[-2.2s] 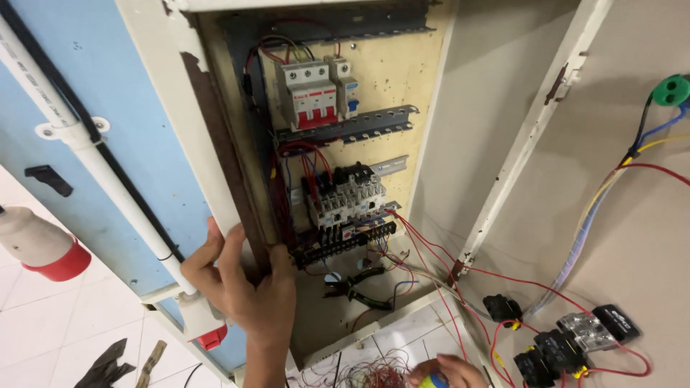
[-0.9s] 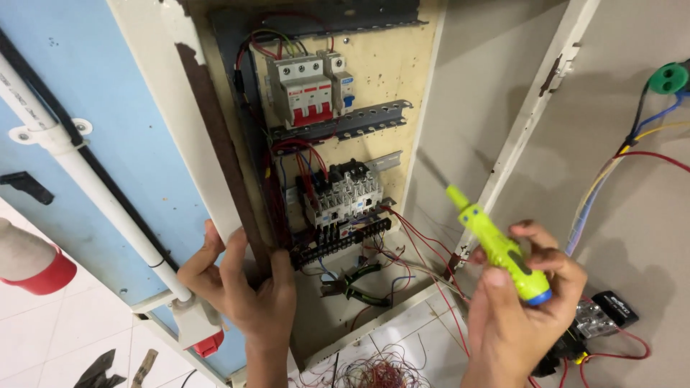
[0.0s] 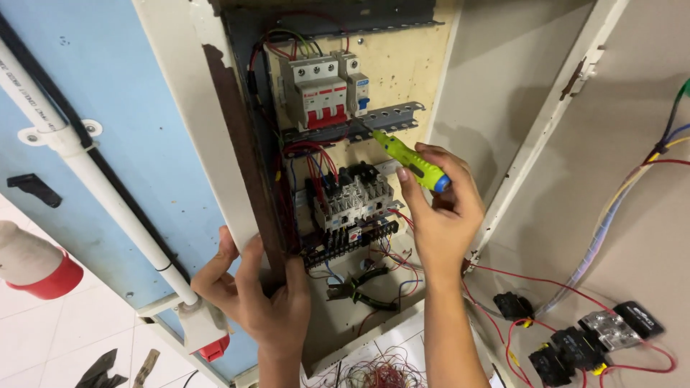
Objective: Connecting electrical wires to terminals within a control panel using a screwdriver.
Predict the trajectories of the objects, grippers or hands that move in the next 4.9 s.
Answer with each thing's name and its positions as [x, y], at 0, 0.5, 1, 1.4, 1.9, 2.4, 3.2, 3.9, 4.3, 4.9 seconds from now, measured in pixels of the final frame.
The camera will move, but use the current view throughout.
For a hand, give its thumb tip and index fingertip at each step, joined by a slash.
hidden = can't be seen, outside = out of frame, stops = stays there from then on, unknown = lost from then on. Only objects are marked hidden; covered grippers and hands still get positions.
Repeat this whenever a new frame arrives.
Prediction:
lime green screwdriver with blue cap: [404, 155] [402, 154] [407, 151] [390, 157] [397, 155] [378, 166] [404, 154] [402, 145] [412, 146] [419, 190]
left hand: [270, 258]/[262, 240] [272, 260]/[262, 242] [272, 259]/[262, 241] [271, 259]/[261, 243] [268, 259]/[259, 242] [266, 260]/[259, 240] [337, 164]/[333, 148] [347, 147]/[346, 150] [356, 170]/[351, 166] [279, 178]/[263, 156]
right hand: [403, 169]/[419, 157] [398, 166]/[416, 148] [402, 164]/[425, 142] [399, 176]/[409, 148] [410, 174]/[415, 163] [368, 194]/[383, 172] [417, 173]/[444, 145] [410, 160]/[448, 136] [430, 161]/[463, 138] [398, 175]/[405, 157]

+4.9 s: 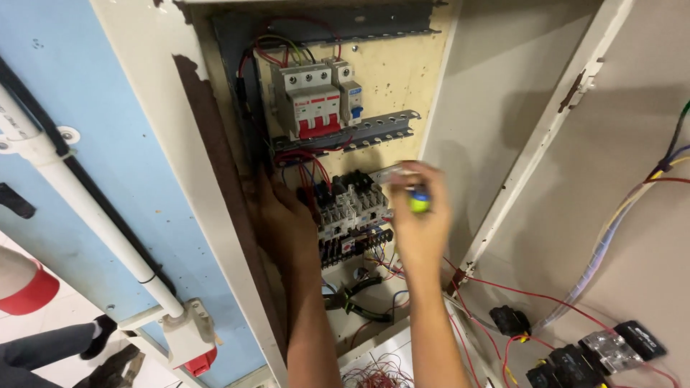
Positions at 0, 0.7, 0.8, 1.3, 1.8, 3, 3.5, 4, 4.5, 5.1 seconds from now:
lime green screwdriver with blue cap: [416, 197] [417, 242] [402, 237] [380, 235] [373, 232] [364, 236] [379, 237] [368, 234] [367, 233] [359, 240]
left hand: [273, 184]/[256, 161] [323, 182]/[321, 173] [323, 180]/[322, 183] [328, 180]/[325, 185] [329, 179]/[329, 185] [329, 175]/[330, 190] [320, 180]/[323, 186] [308, 180]/[305, 179] [314, 183]/[314, 177] [312, 172]/[311, 174]
right hand: [394, 182]/[402, 163] [418, 254]/[444, 246] [397, 250]/[418, 246] [374, 250]/[396, 259] [370, 251]/[393, 258] [355, 257]/[363, 256] [378, 251]/[401, 244] [372, 253]/[391, 250] [369, 253]/[388, 251] [356, 261]/[375, 260]

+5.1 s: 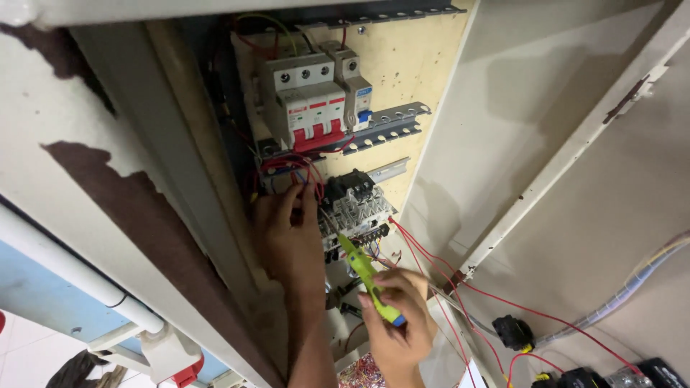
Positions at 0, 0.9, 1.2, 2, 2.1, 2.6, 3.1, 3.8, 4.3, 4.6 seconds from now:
lime green screwdriver with blue cap: [364, 272] [347, 283] [348, 279] [337, 272] [328, 279] [361, 271] [338, 277] [360, 279] [374, 275] [363, 287]
left hand: [306, 185]/[305, 187] [308, 187]/[306, 187] [300, 189]/[300, 189] [299, 190]/[297, 191] [299, 190]/[296, 191] [299, 189]/[300, 191] [298, 188]/[300, 190] [299, 189]/[301, 191] [287, 215]/[287, 209] [306, 217]/[292, 205]
right hand: [360, 296]/[383, 298] [337, 308]/[356, 317] [338, 299]/[359, 298] [339, 299]/[352, 326] [345, 346]/[344, 320] [367, 293]/[386, 295] [333, 305]/[362, 327] [370, 316]/[383, 303] [380, 302]/[404, 290] [366, 312]/[387, 307]

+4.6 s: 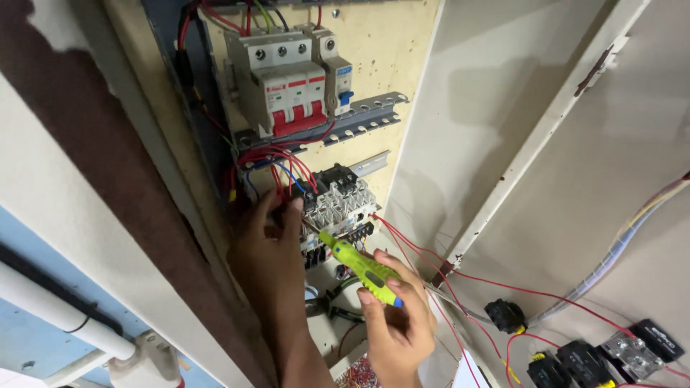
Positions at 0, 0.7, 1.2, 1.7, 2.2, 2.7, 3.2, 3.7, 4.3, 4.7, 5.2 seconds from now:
lime green screwdriver with blue cap: [360, 265] [362, 306] [363, 307] [342, 305] [357, 307] [357, 308] [353, 305] [346, 289] [325, 288] [348, 291] [345, 279]
left hand: [295, 203]/[279, 193] [295, 219]/[293, 216] [293, 221]/[296, 219] [293, 219]/[296, 220] [291, 218]/[296, 220] [291, 217]/[292, 214] [284, 214]/[278, 202] [283, 208]/[289, 212] [289, 208]/[292, 211] [286, 208]/[284, 204] [283, 205]/[281, 200]
right hand: [366, 291]/[387, 282] [373, 334]/[395, 341] [372, 340]/[393, 341] [369, 368]/[359, 366] [359, 327]/[390, 328] [355, 346]/[370, 344] [351, 327]/[375, 334] [343, 309]/[362, 315] [348, 344]/[326, 332] [353, 323]/[377, 302] [358, 311]/[346, 306]

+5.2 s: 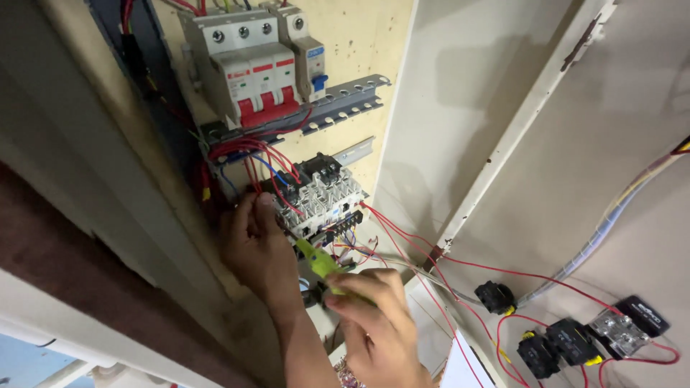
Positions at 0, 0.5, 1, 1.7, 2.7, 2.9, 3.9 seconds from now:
lime green screwdriver with blue cap: [328, 272] [334, 279] [412, 310] [357, 315] [334, 305] [337, 296] [324, 312]
left hand: [262, 197]/[261, 193] [242, 199]/[242, 198] [250, 262]/[250, 251] [284, 253]/[281, 248] [282, 253]/[283, 248] [281, 254]/[282, 249] [271, 263]/[276, 254]
right hand: [343, 304]/[330, 300] [329, 304]/[360, 286] [429, 340]/[458, 321] [359, 334]/[353, 305] [340, 323]/[331, 292] [341, 312]/[333, 289] [314, 324]/[329, 318]

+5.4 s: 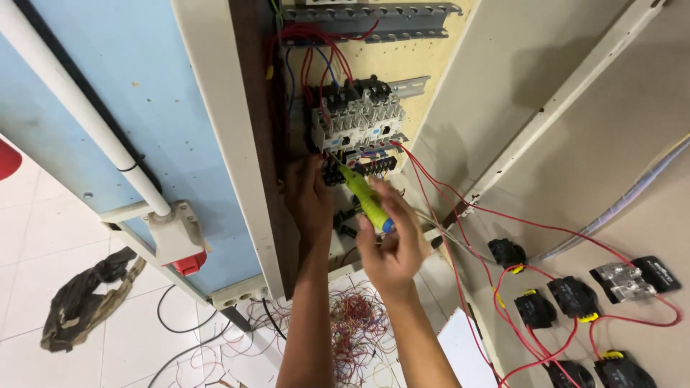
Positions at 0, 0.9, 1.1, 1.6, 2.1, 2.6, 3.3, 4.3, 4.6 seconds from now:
lime green screwdriver with blue cap: [364, 197] [356, 212] [352, 212] [360, 229] [344, 227] [347, 223] [352, 220] [352, 249] [367, 210]
left hand: [316, 165]/[314, 149] [311, 153]/[312, 142] [313, 153]/[315, 144] [317, 155]/[319, 155] [310, 155]/[315, 147] [311, 159]/[315, 140] [298, 177]/[294, 157] [324, 148]/[323, 141] [314, 164]/[310, 154]
right hand: [364, 218]/[383, 203] [353, 222]/[360, 218] [352, 218]/[353, 218] [361, 229]/[365, 234] [342, 227]/[343, 238] [346, 221]/[348, 237] [350, 226]/[351, 228] [355, 253]/[364, 255] [364, 216]/[383, 206]

